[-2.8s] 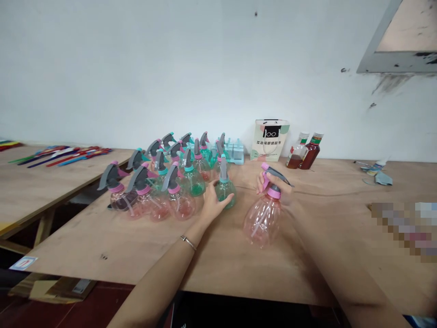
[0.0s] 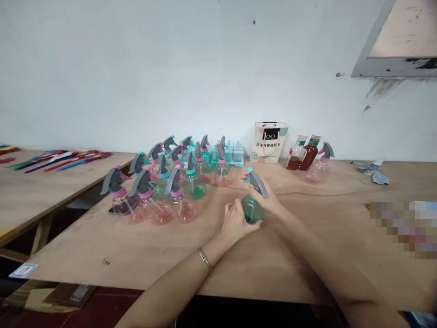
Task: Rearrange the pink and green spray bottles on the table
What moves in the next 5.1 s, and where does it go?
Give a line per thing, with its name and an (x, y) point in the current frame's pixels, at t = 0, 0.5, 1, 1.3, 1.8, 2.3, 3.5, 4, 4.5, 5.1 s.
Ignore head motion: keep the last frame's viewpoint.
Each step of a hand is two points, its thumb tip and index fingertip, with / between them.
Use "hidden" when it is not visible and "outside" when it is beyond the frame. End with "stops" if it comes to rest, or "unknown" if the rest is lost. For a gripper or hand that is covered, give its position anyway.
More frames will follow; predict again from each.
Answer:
green spray bottle: (253, 200) (272, 213) (275, 215) (274, 216) (269, 211) (267, 210) (284, 186) (329, 182) (337, 178) (338, 179)
pink spray bottle: (221, 169) (222, 164) (227, 186) (227, 191) (227, 190) (227, 189) (227, 189) (228, 189) (228, 190) (243, 195)
left hand: (260, 225)/(247, 202) (231, 168)/(214, 158) (237, 197)/(225, 181) (236, 202)/(223, 183) (236, 202)/(224, 183) (237, 201)/(225, 182) (237, 202)/(225, 183) (237, 202)/(226, 183) (238, 203)/(225, 183) (252, 212)/(237, 190)
right hand: (244, 186)/(243, 176) (261, 185)/(252, 179) (259, 181)/(254, 182) (257, 178)/(254, 183) (262, 174)/(259, 178) (262, 173)/(259, 178) (279, 162)/(280, 165) (322, 173)/(341, 168) (325, 175)/(355, 174) (240, 192)/(240, 171)

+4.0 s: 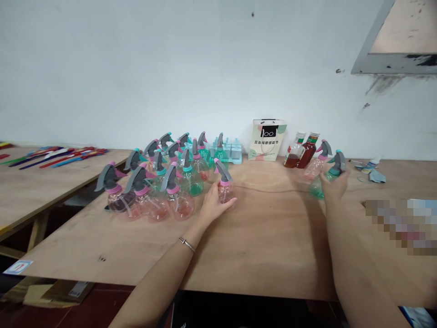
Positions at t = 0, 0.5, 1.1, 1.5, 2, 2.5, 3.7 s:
green spray bottle: (326, 180) (335, 176) stops
pink spray bottle: (225, 187) (224, 187) (239, 192) (256, 202) (266, 210) (262, 208) (257, 207)
green spray bottle: (219, 150) (219, 150) (219, 150) (219, 150) (220, 154) (227, 183) (223, 196)
left hand: (235, 199)/(223, 180) (236, 200)/(222, 180) (250, 209)/(235, 187) (239, 201)/(241, 190) (229, 149)/(214, 143) (229, 175)/(227, 175) (227, 190)/(224, 187)
right hand: (320, 171)/(339, 166) (323, 174)/(353, 173) (237, 189)/(238, 168) (251, 175)/(247, 175) (261, 171)/(254, 177) (255, 174)/(250, 178) (255, 173)/(253, 177)

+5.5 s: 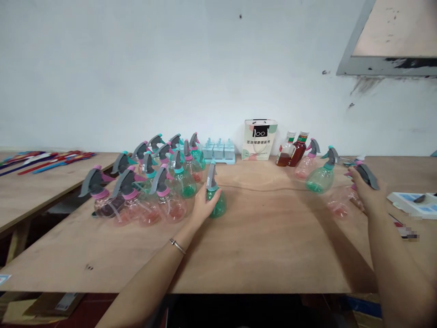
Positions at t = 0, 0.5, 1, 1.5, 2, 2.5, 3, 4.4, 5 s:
green spray bottle: (214, 196) (214, 196) (217, 195) (234, 199) (245, 197) (247, 198) (243, 201) (248, 206) (273, 178)
pink spray bottle: (170, 201) (170, 201) (170, 201) (170, 201) (170, 201) (210, 194) stops
left hand: (219, 190)/(216, 187) (220, 191)/(216, 187) (220, 193)/(216, 187) (247, 215)/(236, 190) (166, 186)/(140, 182) (216, 196)/(210, 187) (220, 199)/(215, 187) stops

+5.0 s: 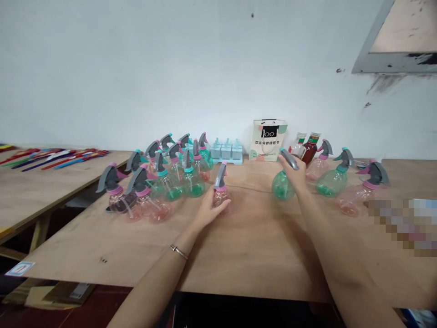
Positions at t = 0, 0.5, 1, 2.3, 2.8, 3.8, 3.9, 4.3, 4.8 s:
green spray bottle: (284, 179) (297, 171) hidden (298, 164) stops
pink spray bottle: (221, 194) (221, 194) (221, 194) (244, 201) (249, 202) (256, 199) (254, 200) (258, 204) (258, 209)
green spray bottle: (193, 179) (193, 179) (193, 179) (193, 179) (191, 177) (225, 194) stops
left hand: (228, 200)/(223, 187) (228, 200)/(223, 186) (228, 199)/(223, 186) (256, 222)/(238, 195) (201, 180)/(182, 171) (234, 202)/(224, 184) stops
right hand: (279, 157)/(280, 160) (287, 171)/(306, 167) unknown

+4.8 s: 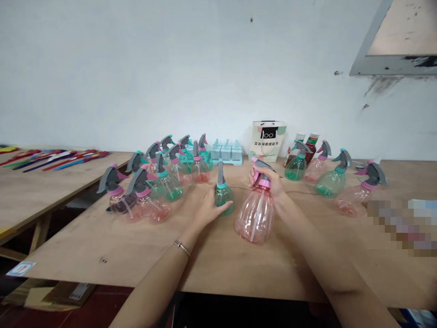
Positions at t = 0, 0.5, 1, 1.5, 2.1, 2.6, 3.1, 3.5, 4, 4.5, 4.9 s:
pink spray bottle: (256, 210) (254, 208) (253, 208) (254, 203) (254, 205) (301, 181) (307, 174) stops
green spray bottle: (223, 193) (222, 193) (222, 194) (222, 193) (222, 193) (223, 193) (222, 193) (229, 192) (240, 196) (252, 203) (252, 209)
left hand: (231, 201)/(221, 184) (231, 201)/(222, 183) (231, 202)/(222, 183) (231, 202)/(221, 183) (230, 202)/(221, 183) (230, 202)/(221, 183) (231, 202)/(221, 183) (237, 207)/(223, 184) (250, 214)/(232, 189) (216, 186)/(204, 176) (210, 163)/(190, 154)
right hand: (253, 166)/(253, 175) (254, 167)/(254, 173) (250, 171)/(247, 172) (249, 170)/(249, 175) (253, 170)/(253, 177) (301, 160)/(302, 158) (298, 173)/(317, 164) (293, 173)/(306, 162) (229, 186)/(232, 169) (245, 178)/(241, 173) (244, 174)/(243, 181)

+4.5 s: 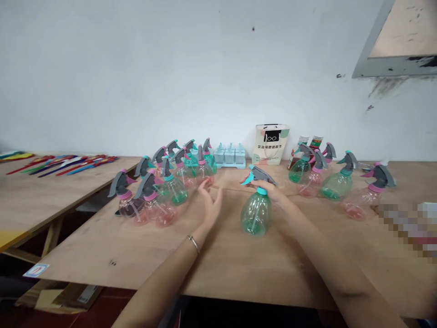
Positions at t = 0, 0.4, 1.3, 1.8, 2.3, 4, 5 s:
green spray bottle: (257, 207) (258, 212) (261, 219) (261, 216) (263, 218) (329, 196) (329, 196)
pink spray bottle: (203, 169) (202, 166) (218, 189) (220, 191) (221, 192) (230, 194) (248, 205)
left hand: (220, 189)/(209, 180) (214, 166)/(195, 158) (228, 198)/(215, 183) (229, 200)/(217, 184) (230, 201)/(218, 184) (239, 209)/(225, 185) (208, 171)/(204, 167)
right hand: (249, 181)/(245, 177) (249, 177)/(247, 184) (252, 181)/(246, 187) (257, 175)/(251, 180) (256, 175)/(251, 183) unknown

